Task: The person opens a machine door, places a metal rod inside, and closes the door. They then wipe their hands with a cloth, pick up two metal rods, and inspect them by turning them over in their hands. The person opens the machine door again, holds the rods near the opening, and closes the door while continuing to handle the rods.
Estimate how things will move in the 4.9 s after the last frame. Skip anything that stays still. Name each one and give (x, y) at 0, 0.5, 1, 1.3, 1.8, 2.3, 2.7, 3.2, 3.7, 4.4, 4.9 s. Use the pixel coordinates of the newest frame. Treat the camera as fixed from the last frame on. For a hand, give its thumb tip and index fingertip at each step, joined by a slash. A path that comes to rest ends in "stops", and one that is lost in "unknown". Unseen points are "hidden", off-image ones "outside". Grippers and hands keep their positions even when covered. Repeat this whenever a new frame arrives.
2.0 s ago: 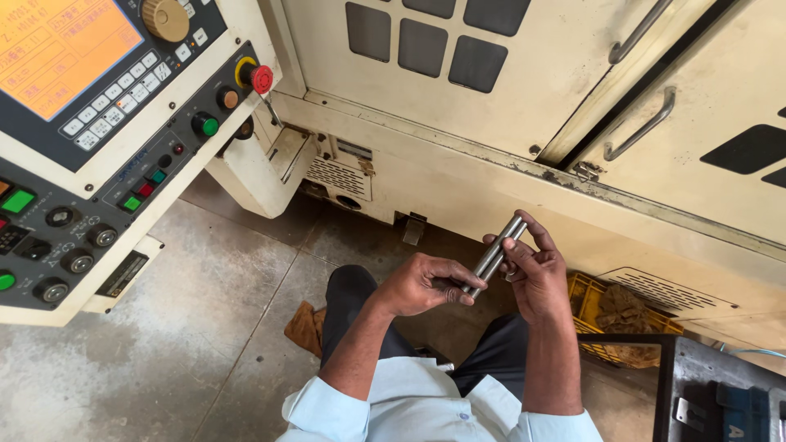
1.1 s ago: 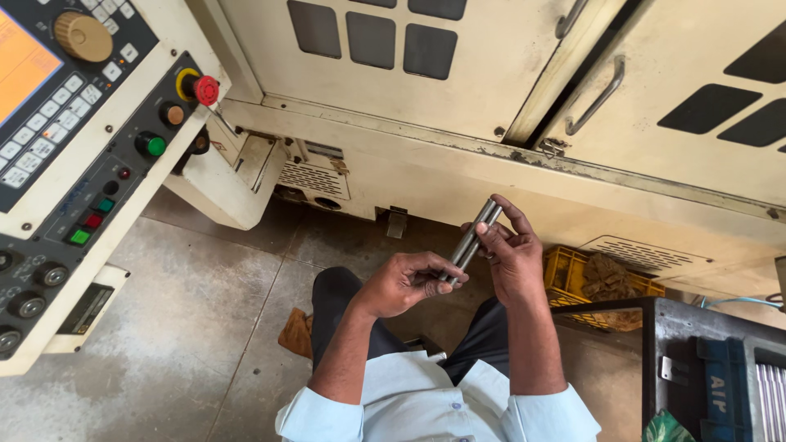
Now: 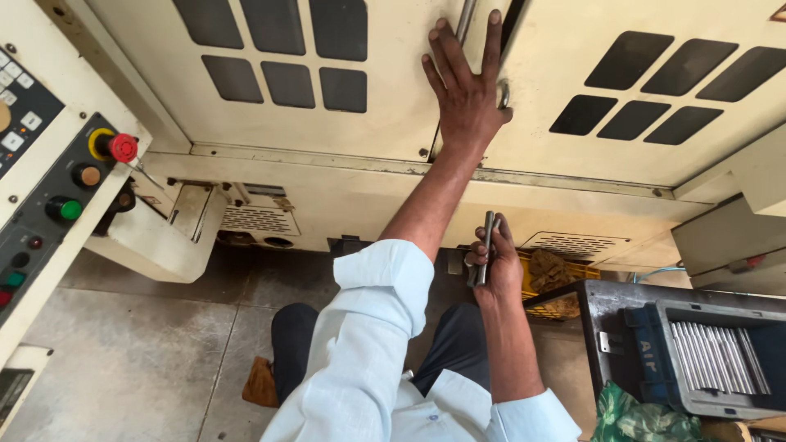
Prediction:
pair of steel rods: (486, 248) (475, 252) (472, 254) (470, 252) (464, 250) (433, 244) (427, 246) (423, 254) (415, 266) (418, 272) (415, 277)
cream sliding machine door with long handle: (307, 61) (328, 62) (333, 63) (335, 62) (327, 65) stops
cream sliding machine door with short handle: (632, 92) (626, 93) (616, 89) stops
left hand: (516, 107)/(492, 22) (483, 86)/(508, 26) (479, 76)/(516, 28) (482, 71)/(522, 27) (504, 126)/(501, 61) (424, 226)/(425, 213) (423, 240)/(423, 222) (419, 248)/(417, 222) (411, 251)/(408, 235) (402, 246)/(404, 237) (398, 246)/(401, 241)
right hand: (499, 231)/(499, 213) (486, 232)/(484, 215) (483, 236)/(481, 219) (481, 233)/(479, 217) (474, 231)/(476, 209) (432, 231)/(446, 197) (428, 245)/(431, 218) (422, 256)/(428, 227) (413, 268)/(419, 231) (411, 268)/(416, 233) (408, 272)/(410, 238)

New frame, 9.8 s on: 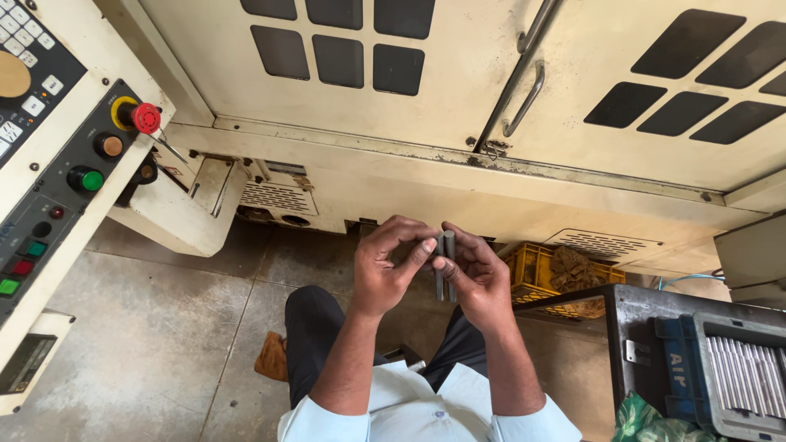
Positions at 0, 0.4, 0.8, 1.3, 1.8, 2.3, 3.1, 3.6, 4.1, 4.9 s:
pair of steel rods: (446, 265) (442, 269) (445, 264) (451, 258) (446, 264) (451, 260) (447, 263) (459, 245) (440, 205) (430, 220)
left hand: (432, 243)/(433, 234) (422, 246)/(429, 243) (435, 244)/(433, 231) (443, 238)/(442, 225) (428, 239)/(431, 229) (440, 238)/(439, 225) (431, 240)/(431, 236) (422, 218)/(411, 199) (429, 236)/(431, 231) (427, 243)/(432, 243)
right hand: (438, 263)/(447, 226) (435, 268)/(442, 234) (439, 259)/(448, 223) (445, 252)/(457, 217) (438, 261)/(442, 228) (441, 253)/(452, 219) (441, 261)/(447, 227) (457, 232)/(468, 200) (437, 203)/(460, 167) (434, 213)/(437, 176)

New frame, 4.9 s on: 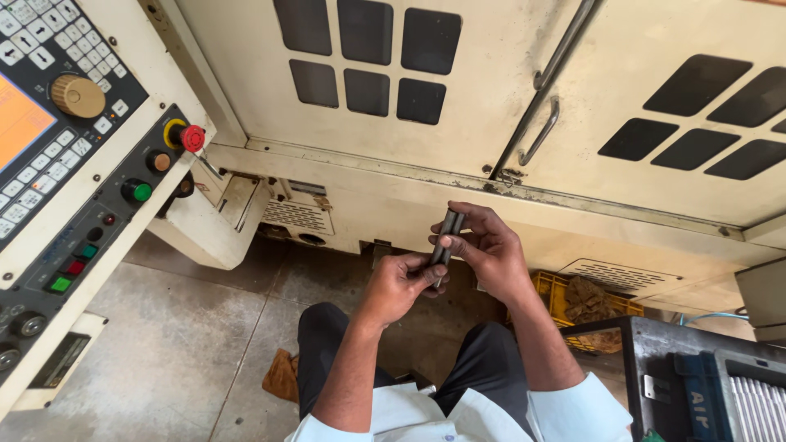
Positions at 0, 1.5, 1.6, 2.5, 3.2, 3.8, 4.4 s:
pair of steel rods: (445, 246) (366, 237) (367, 237) (388, 233) (414, 226) (423, 232) (437, 239)
left hand: (441, 268)/(445, 268) (349, 311)/(346, 281) (346, 312)/(344, 285) (363, 290)/(363, 261) (401, 254)/(405, 239) (409, 262)/(413, 255) (424, 272)/(426, 260)
right hand: (449, 239)/(452, 204) (379, 218)/(385, 168) (380, 221)/(386, 170) (396, 217)/(414, 172) (422, 227)/(427, 199) (427, 231)/(435, 213) (439, 238)/(449, 223)

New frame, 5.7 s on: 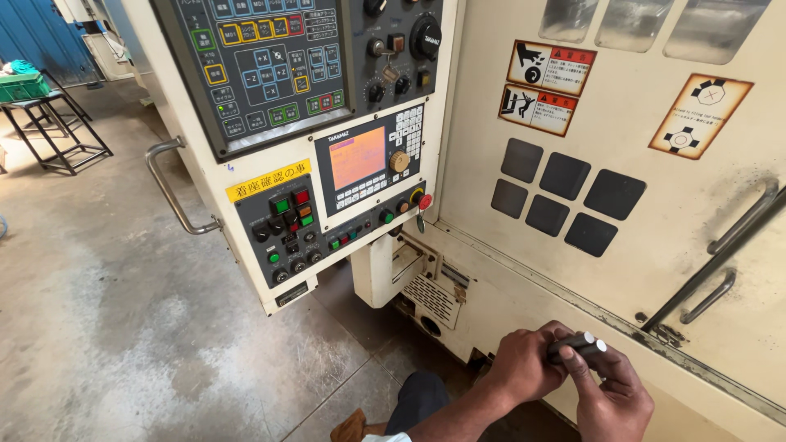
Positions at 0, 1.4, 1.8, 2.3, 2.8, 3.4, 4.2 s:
pair of steel rods: (577, 347) (559, 289) (553, 282) (594, 280) (604, 292) stops
left hand: (571, 353)/(571, 343) (570, 301)/(566, 293) (568, 302)/(565, 298) (589, 311)/(581, 271) (578, 322)/(588, 310) (580, 319)/(593, 307) (580, 312)/(591, 299)
right hand: (569, 354)/(585, 342) (550, 292)/(561, 275) (553, 284)/(562, 264) (596, 275)/(605, 267) (620, 283)/(625, 267) (625, 280)/(631, 270) (619, 288)/(633, 264)

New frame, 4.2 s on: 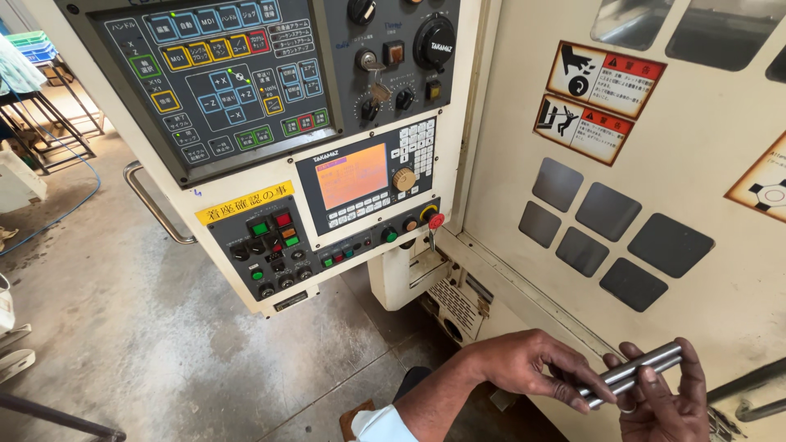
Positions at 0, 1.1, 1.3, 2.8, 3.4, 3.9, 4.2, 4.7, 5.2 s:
pair of steel rods: (629, 376) outside outside (679, 423) (680, 414) (683, 409) (678, 414) (674, 417) (668, 418)
cream sliding machine door with long handle: (641, 167) (620, 176) (580, 158) (516, 124) (534, 137) (607, 167) (640, 182) (651, 187) (657, 189)
cream sliding machine door with short handle: (764, 420) (764, 420) (764, 420) outside outside outside outside outside outside
left hand: (579, 411)/(597, 398) outside/(782, 310) (719, 259)/(713, 270) (584, 201)/(575, 180) (616, 227)/(618, 221) (737, 301)/(755, 294) outside outside outside
right hand: (650, 373)/(677, 345) outside outside (698, 425)/(746, 422) (700, 414)/outside (701, 405)/outside (693, 410)/outside (687, 412)/outside (686, 414)/outside

